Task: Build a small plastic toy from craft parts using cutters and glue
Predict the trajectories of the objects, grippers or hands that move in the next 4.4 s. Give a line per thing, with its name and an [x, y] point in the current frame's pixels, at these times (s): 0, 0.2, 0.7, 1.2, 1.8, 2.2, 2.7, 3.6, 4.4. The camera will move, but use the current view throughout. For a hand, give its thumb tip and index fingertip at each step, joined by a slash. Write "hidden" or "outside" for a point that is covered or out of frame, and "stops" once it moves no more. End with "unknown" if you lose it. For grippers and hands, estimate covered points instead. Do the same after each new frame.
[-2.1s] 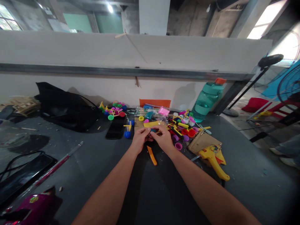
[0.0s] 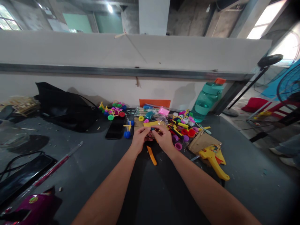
right hand: [154, 131]/[152, 127] [154, 130]/[152, 126] [154, 130]/[153, 123] [152, 133]/[151, 121] [149, 135]/[150, 122] [150, 136]/[151, 121] [152, 135]/[150, 123] [152, 132]/[151, 129] [153, 131]/[151, 128]

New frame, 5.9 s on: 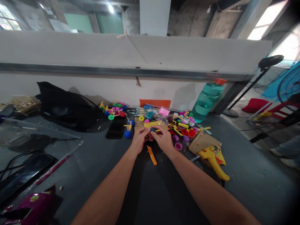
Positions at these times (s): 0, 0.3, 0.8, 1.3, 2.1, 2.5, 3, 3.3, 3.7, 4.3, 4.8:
small teal plastic piece: [153, 129] [153, 130] [152, 129] [153, 129] [153, 130] [153, 129] [154, 130] [153, 129] [152, 129] [153, 130] [159, 121]
right hand: [152, 132]/[151, 128] [152, 132]/[152, 129] [154, 131]/[153, 126] [153, 132]/[152, 128] [155, 130]/[154, 126] [156, 130]/[154, 126] [153, 132]/[152, 128] [154, 131]/[152, 127] [154, 131]/[152, 128] [154, 131]/[152, 128] [159, 121]/[158, 118]

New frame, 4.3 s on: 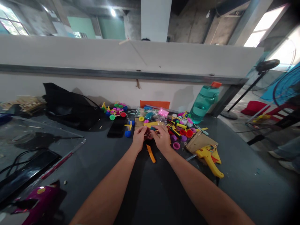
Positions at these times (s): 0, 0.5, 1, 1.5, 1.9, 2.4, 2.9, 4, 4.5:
small teal plastic piece: [153, 129] [158, 120] [155, 122] [155, 124] [157, 151] [164, 168] [167, 154] [167, 149] [166, 151]
left hand: [148, 126]/[149, 129] [150, 132]/[152, 132] unknown
right hand: [153, 130]/[152, 127] [158, 121]/[157, 118] [151, 123]/[151, 120] [154, 123]/[153, 121] [154, 153]/[150, 148] [163, 171]/[159, 165] [166, 156]/[163, 152] [167, 150]/[165, 147] [166, 153]/[164, 149]

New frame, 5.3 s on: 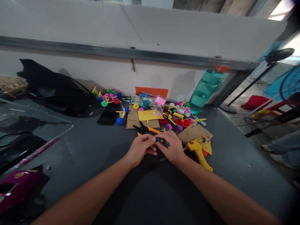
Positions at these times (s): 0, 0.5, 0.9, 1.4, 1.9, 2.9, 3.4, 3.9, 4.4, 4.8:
left hand: [156, 138]/[155, 142] [156, 138]/[155, 137] [156, 140]/[154, 136] [154, 138]/[153, 135] [153, 136]/[153, 136] [153, 136]/[153, 139] stops

